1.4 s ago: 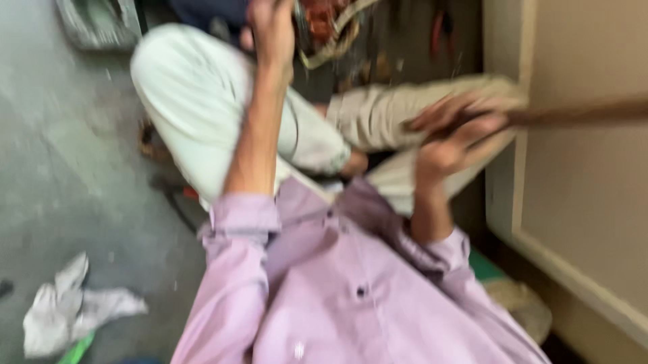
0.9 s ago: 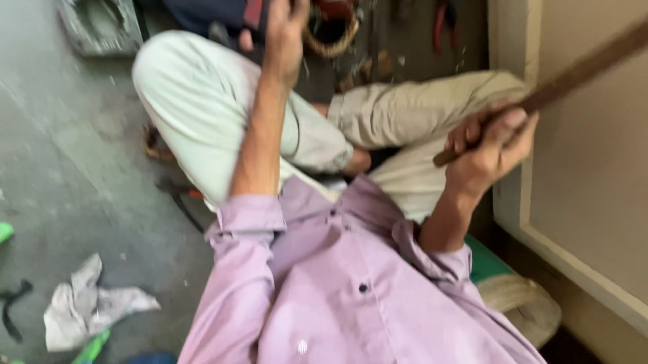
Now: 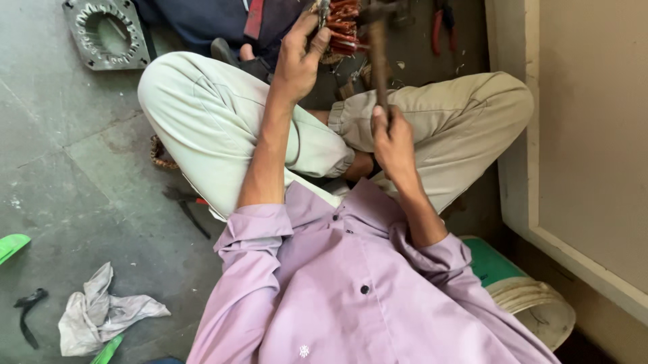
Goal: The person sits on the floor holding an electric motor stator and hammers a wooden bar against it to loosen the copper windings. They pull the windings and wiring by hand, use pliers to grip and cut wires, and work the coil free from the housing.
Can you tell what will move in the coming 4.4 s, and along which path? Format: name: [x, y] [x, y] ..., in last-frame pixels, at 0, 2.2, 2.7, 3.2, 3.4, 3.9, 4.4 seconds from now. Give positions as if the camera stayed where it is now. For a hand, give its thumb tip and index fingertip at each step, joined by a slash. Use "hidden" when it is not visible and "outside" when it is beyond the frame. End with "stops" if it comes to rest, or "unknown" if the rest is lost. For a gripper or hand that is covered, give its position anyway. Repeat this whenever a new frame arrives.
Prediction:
wooden-handled hammer: [379, 56] hidden hidden hidden hidden [326, 69] [326, 69]
copper winding bundle with lead wire: [341, 25] hidden [323, 45] [332, 39] [347, 30] [373, 20] [388, 21]
right hand: [379, 110]/[380, 120] [351, 55]/[353, 42] [344, 56]/[356, 39] [363, 36]/[366, 39] [375, 32]/[377, 36] [397, 37]/[403, 31] [434, 8]/[439, 10]

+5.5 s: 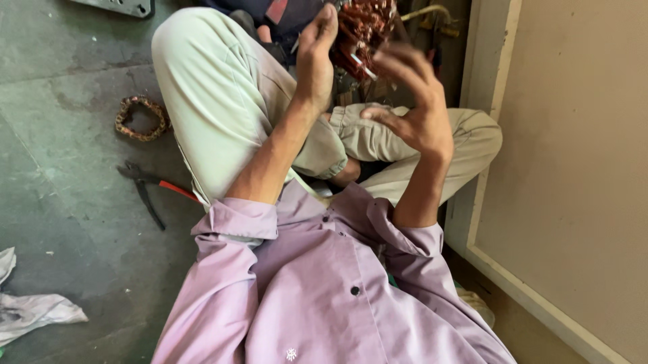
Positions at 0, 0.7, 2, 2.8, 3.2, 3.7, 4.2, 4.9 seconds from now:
copper winding bundle with lead wire: [361, 35] [364, 44] [349, 40] [341, 43] [342, 39] [350, 34] [352, 34] [364, 45]
left hand: [327, 14]/[348, 24] [335, 5]/[359, 22] [312, 13]/outside [329, 39]/[321, 17] [340, 46]/[330, 17] [354, 52]/[345, 4] [354, 40]/[349, 13] [362, 42]/[357, 10]
right hand: [360, 113]/[379, 57] [394, 61]/[390, 53] [351, 79]/[362, 70] [353, 52]/[357, 50] [347, 55]/[354, 57] [355, 50]/[365, 37] [361, 47]/[373, 31] [376, 58]/[391, 39]

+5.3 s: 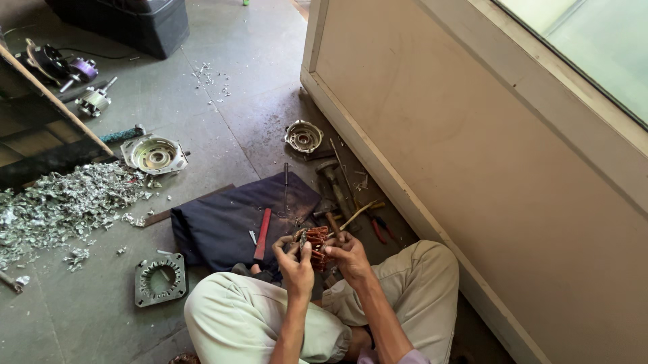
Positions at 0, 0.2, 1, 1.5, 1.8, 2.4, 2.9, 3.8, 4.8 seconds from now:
copper winding bundle with lead wire: [316, 246] [313, 245] [322, 247] [318, 248] [309, 249] [304, 253] [311, 258] [309, 262] [311, 256]
left hand: [307, 244]/[292, 238] [303, 241]/[287, 237] [324, 247]/[309, 234] [319, 251]/[312, 239] [301, 248]/[296, 241] [286, 258]/[276, 247] [295, 263]/[287, 253] stops
right hand: [328, 248]/[340, 239] [325, 249]/[338, 242] [332, 250]/[340, 242] [332, 257]/[333, 249] [354, 245]/[355, 248] [347, 246]/[344, 239] [332, 254]/[337, 238] [326, 255]/[332, 242] [327, 267]/[324, 253]

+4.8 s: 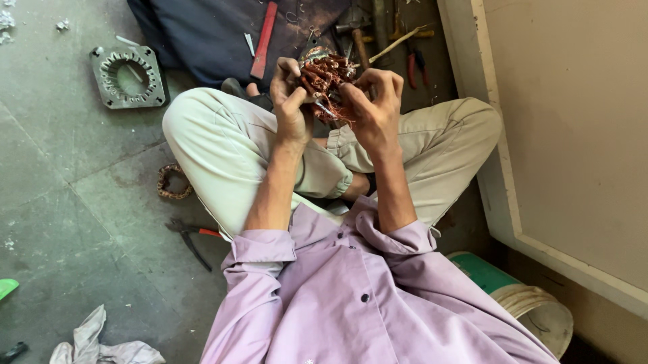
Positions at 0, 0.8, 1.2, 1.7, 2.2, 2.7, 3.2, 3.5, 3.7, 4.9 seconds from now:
copper winding bundle with lead wire: [327, 86] [330, 89] [331, 92] [331, 90] [336, 90] [339, 95] [342, 101] [338, 101] [335, 96] [335, 92]
left hand: [304, 90]/[296, 72] [310, 89]/[303, 74] [310, 89]/[305, 74] [311, 86]/[307, 67] [313, 86]/[308, 66] [319, 91]/[315, 70] [322, 103]/[320, 82] [319, 90]/[316, 74] [314, 87]/[312, 70] [319, 80]/[324, 55]
right hand: [344, 104]/[347, 87] [351, 96]/[354, 76] [351, 91]/[354, 79] [358, 90]/[363, 86] [367, 80]/[381, 60] [371, 79]/[374, 64] [371, 79]/[373, 66] [367, 88]/[374, 75] [366, 80]/[372, 70] [351, 93]/[356, 65]

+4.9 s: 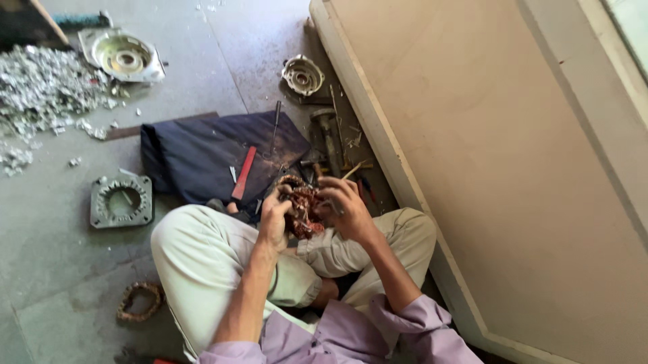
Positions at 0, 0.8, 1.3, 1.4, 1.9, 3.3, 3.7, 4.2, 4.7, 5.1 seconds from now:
copper winding bundle with lead wire: [305, 210] [310, 216] [304, 216] [304, 217] [297, 212] [292, 204] [300, 210] [294, 209] stops
left hand: [292, 202]/[295, 184] [295, 213]/[296, 199] [288, 213]/[289, 197] [289, 214]/[290, 197] [279, 207]/[279, 192] [272, 199]/[281, 189] [280, 201]/[283, 194] [274, 202]/[277, 195] [274, 209]/[274, 196] [261, 192]/[268, 190]
right hand: [318, 211]/[321, 190] [321, 193]/[325, 183] [323, 224]/[313, 210] [320, 224]/[311, 210] [335, 200]/[349, 191] [310, 219]/[318, 213] [311, 225]/[315, 207] [309, 225]/[318, 213] [319, 223]/[321, 212] [315, 218]/[315, 208]

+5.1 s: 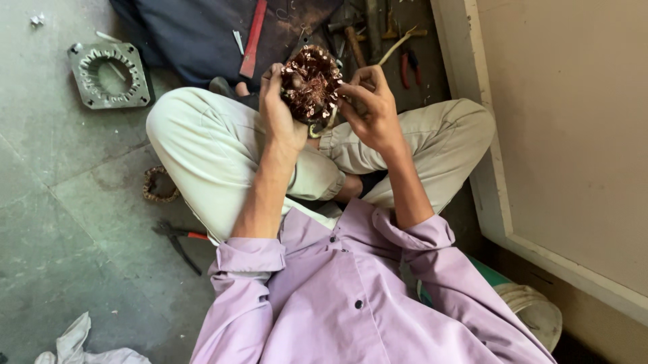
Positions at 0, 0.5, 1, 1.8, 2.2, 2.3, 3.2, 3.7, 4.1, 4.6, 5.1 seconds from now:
copper winding bundle with lead wire: [311, 85] [313, 92] [296, 81] [306, 81] [315, 90] [315, 90] [261, 74] [280, 72] [287, 76] [292, 82] [296, 84]
long-nose pliers with red and blue handles: [409, 63] [409, 63] [409, 63] [409, 63] [409, 63] [409, 63] [404, 63] [399, 78] [393, 97] [350, 114] [349, 107]
left hand: [272, 66]/[282, 62] [281, 66]/[280, 68] [265, 69]/[279, 59] [267, 69]/[276, 66] [282, 68]/[295, 63] [285, 70]/[304, 62] [218, 70]/[237, 51] [231, 72]/[243, 62] [239, 70]/[253, 61] [245, 69]/[261, 73] [250, 71]/[260, 72]
right hand: [339, 104]/[341, 91] [374, 81]/[372, 78] [383, 67]/[382, 62] [315, 108]/[332, 73] [326, 91]/[334, 66] [322, 83]/[331, 61] [390, 70]/[403, 66] [410, 63]/[424, 62] [416, 117]/[425, 113] [369, 127]/[385, 122] [395, 125]/[399, 117]

